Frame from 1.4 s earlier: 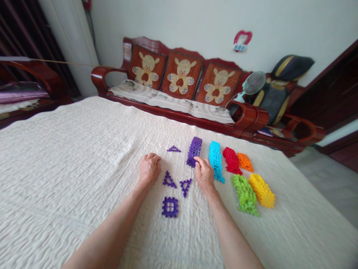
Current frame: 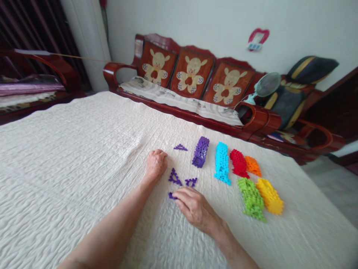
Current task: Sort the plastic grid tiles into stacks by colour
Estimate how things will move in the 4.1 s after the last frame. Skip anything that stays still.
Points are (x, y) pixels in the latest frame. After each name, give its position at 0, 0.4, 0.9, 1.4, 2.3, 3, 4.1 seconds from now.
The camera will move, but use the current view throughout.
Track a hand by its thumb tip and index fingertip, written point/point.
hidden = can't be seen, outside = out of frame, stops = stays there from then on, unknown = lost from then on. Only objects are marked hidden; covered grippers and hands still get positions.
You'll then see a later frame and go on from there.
purple square grid tile: (175, 196) (197, 163) (198, 161) hidden hidden hidden hidden
purple triangular grid tile: (175, 178) (175, 178) (175, 178) (175, 178) (182, 173) (174, 179) (194, 164)
right hand: (178, 202)/(171, 198) (202, 163)/(197, 159) (201, 162)/(200, 156) (189, 173)/(184, 170) (180, 176)/(181, 167) (177, 183)/(173, 172) (200, 167)/(197, 164)

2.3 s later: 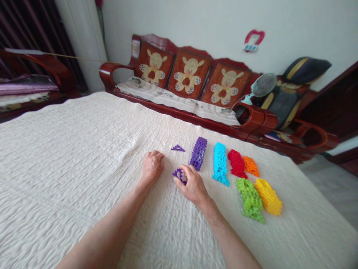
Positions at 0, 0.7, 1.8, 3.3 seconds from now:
purple triangular grid tile: (180, 175) (172, 181) (192, 165) hidden
right hand: (178, 178)/(178, 168) (175, 184)/(170, 173) (198, 168)/(195, 165) (177, 154)/(173, 151)

